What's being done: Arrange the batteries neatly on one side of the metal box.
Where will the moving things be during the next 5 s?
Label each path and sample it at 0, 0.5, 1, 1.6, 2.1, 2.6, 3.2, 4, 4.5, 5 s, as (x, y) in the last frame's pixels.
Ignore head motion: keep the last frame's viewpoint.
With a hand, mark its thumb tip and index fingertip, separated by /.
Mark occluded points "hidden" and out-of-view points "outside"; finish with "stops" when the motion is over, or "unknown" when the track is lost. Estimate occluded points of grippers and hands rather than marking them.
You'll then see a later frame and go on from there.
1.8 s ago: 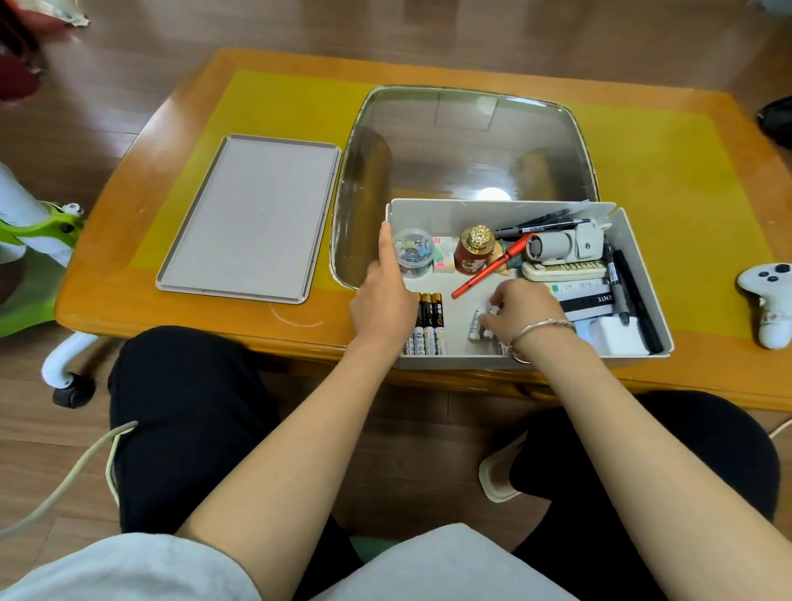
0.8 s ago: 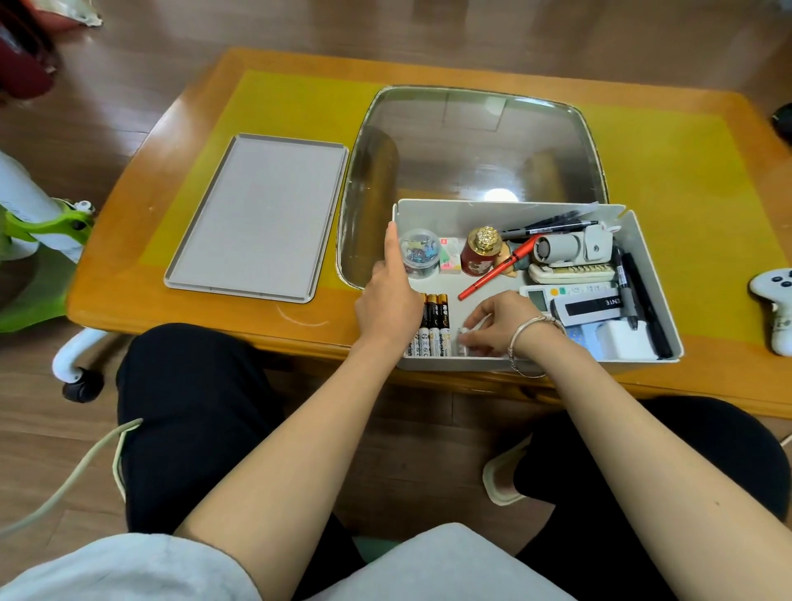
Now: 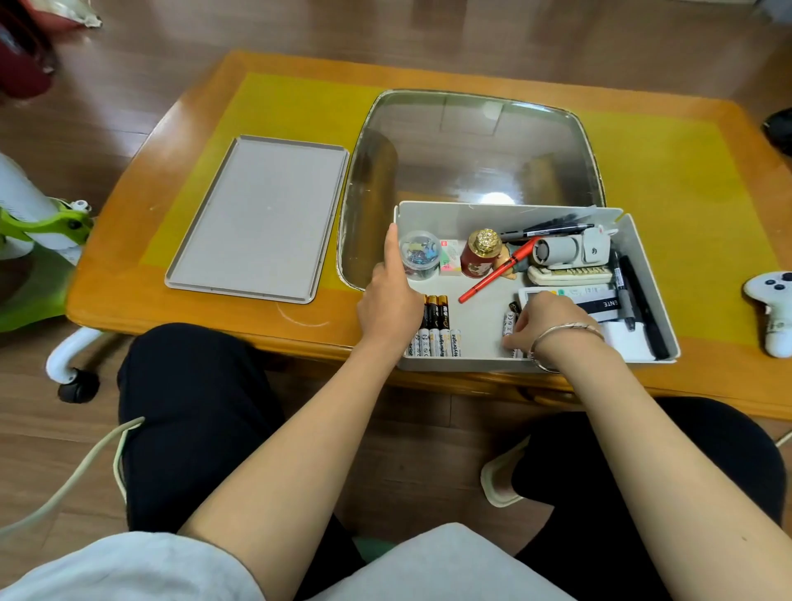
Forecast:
white battery: (509, 323) (484, 321) (467, 306) (455, 312) stops
black and gold battery: hidden hidden hidden hidden hidden (511, 316) (511, 316) (507, 339) (488, 331) (476, 341)
white battery: hidden hidden hidden hidden (517, 346) (517, 346) (502, 343) (467, 342) (472, 348) hidden
white battery: hidden hidden hidden hidden (531, 347) (531, 347) (517, 345) hidden hidden (490, 352)
right hand: (509, 338)/(522, 331) (482, 322)/(503, 317) (463, 308)/(468, 293) (444, 308)/(450, 290) (465, 309)/(456, 289) (545, 332)/(530, 340) (537, 354)/(515, 337) (516, 345)/(517, 334) (472, 342)/(468, 342) (466, 322)/(471, 328)

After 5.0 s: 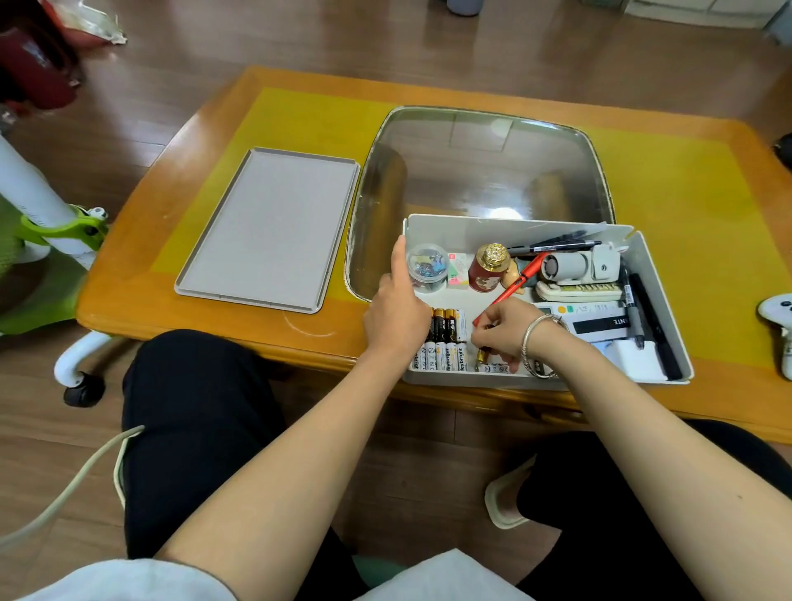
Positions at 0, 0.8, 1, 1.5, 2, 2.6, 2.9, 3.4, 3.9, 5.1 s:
white battery: (462, 325) (472, 326) hidden hidden hidden (478, 326) (476, 332) (474, 343) (474, 343) (471, 327)
black and gold battery: (483, 356) (487, 314) (478, 315) (461, 325) stops
right hand: (473, 336)/(478, 342) (466, 326)/(492, 321) (454, 316)/(494, 315) (462, 323)/(459, 304) (472, 338)/(467, 317) (479, 328)/(486, 312) (475, 353)/(474, 327) (498, 360)/(491, 363) (490, 351)/(501, 348) (478, 322)/(473, 309)

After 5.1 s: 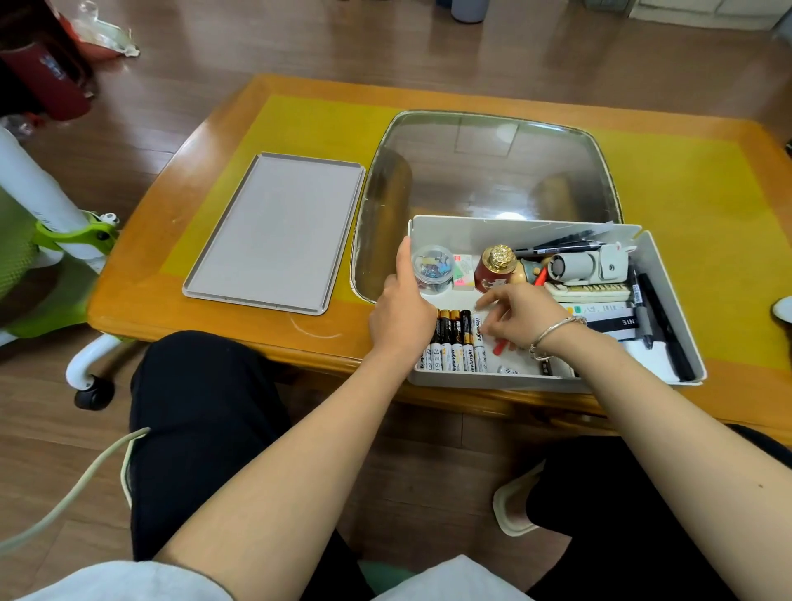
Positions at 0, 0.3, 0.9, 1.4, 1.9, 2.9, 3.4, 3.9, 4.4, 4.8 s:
red pen: (521, 310) (521, 310) (521, 310) (521, 310) (521, 310) (524, 310) (545, 294) (644, 279) (645, 288) (645, 288)
white battery: (505, 369) (503, 367) (500, 364) (497, 361) (501, 356) (490, 359) stops
right hand: (484, 322)/(479, 310) (502, 371)/(503, 365) (501, 362)/(514, 360) (496, 337)/(497, 352) (500, 328)/(500, 335) (521, 337)/(496, 334) (533, 316)/(534, 322) (651, 304)/(641, 307) (533, 369)/(532, 363) (510, 355)/(527, 346)

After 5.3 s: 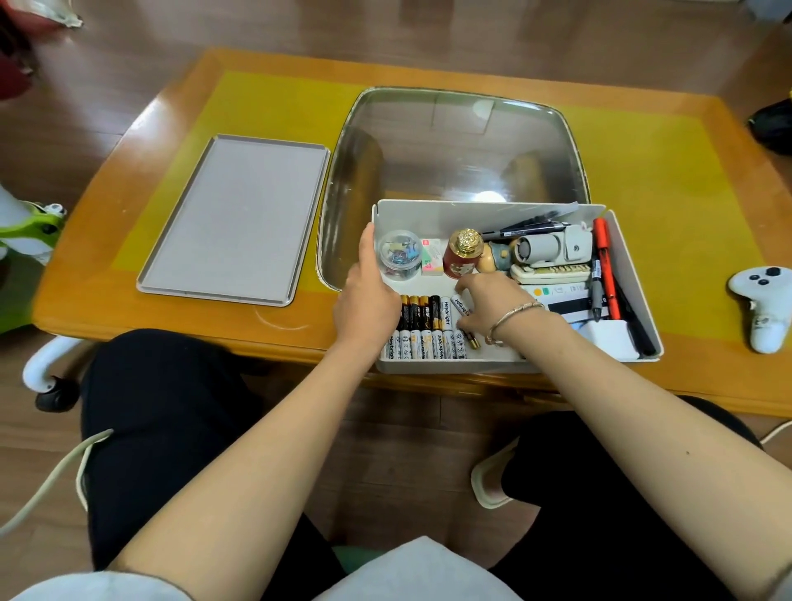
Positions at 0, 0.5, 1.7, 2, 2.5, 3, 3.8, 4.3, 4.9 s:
slim black and gold battery: hidden hidden hidden hidden hidden hidden hidden (490, 348) (465, 320)
right hand: (459, 317)/(460, 292) (478, 300)/(470, 283) (463, 336)/(457, 294) (463, 333)/(454, 294) (490, 309)/(479, 305) (485, 347)/(470, 332) (496, 346)/(483, 350) (477, 334)/(477, 322) (466, 309)/(464, 307)

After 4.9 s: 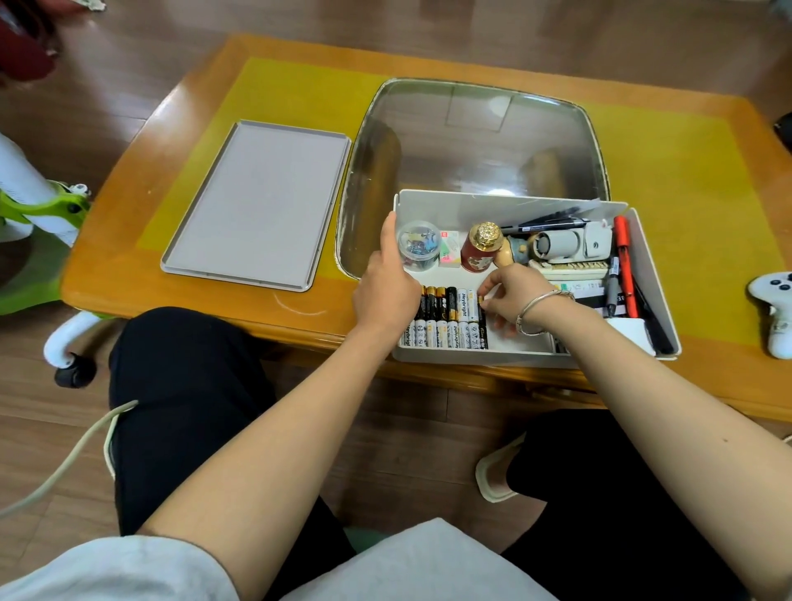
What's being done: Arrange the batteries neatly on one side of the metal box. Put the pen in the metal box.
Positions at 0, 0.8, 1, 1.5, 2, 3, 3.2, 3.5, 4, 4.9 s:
bunch of black pens: (543, 222) (543, 222) (543, 222) (543, 222) (543, 222) (563, 214) (559, 216) (557, 204) (554, 182) (476, 263)
slim black and gold battery: (481, 312) (482, 311) (482, 309) (490, 304) (499, 298) stops
left hand: (411, 271)/(387, 209) (415, 271)/(388, 208) (415, 271)/(387, 209) (407, 275)/(390, 208) (413, 274)/(388, 206) (513, 225)/(525, 205) (507, 233)/(520, 220) (513, 232)/(533, 218) (504, 225)/(549, 198) (444, 258)/(447, 233)
right hand: (483, 301)/(481, 299) (492, 313)/(467, 279) (490, 314)/(463, 279) (450, 300)/(413, 278) (522, 258)/(506, 249) (610, 216)/(608, 202) (601, 211)/(601, 200) (597, 210)/(596, 199) (553, 207)/(542, 213) (512, 270)/(492, 259)

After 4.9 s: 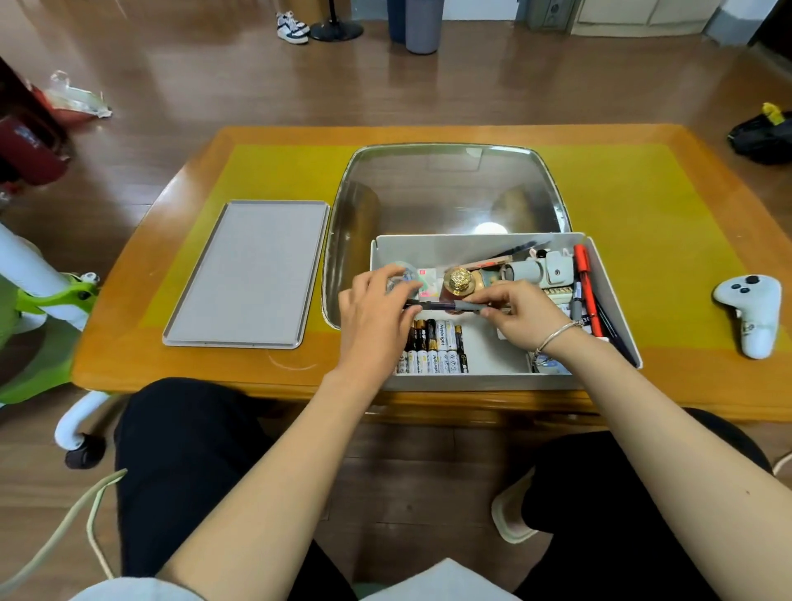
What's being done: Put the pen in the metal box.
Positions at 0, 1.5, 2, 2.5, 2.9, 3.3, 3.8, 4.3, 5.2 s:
bunch of black pens: (445, 305) (439, 341) stops
black pen with clear barrel: (510, 252) (468, 258) (482, 248) hidden hidden hidden hidden hidden hidden
pink pen: (485, 263) (485, 263) (485, 263) (473, 264) (471, 265) (452, 239) (472, 363) (472, 374) (472, 374)
left hand: (416, 304)/(416, 280) (439, 296)/(431, 267) (416, 295)/(400, 268) (402, 280)/(404, 264) (403, 279)/(405, 263) (402, 280)/(404, 263) (399, 281)/(405, 266) (413, 309)/(427, 296) (412, 309)/(427, 291)
right hand: (480, 307)/(462, 299) (489, 254)/(491, 245) (504, 252)/(502, 248) (500, 250)/(497, 248) (499, 247)/(482, 221) (494, 236)/(488, 234) (497, 334)/(483, 304) (455, 283)/(452, 260) (499, 282)/(500, 264)

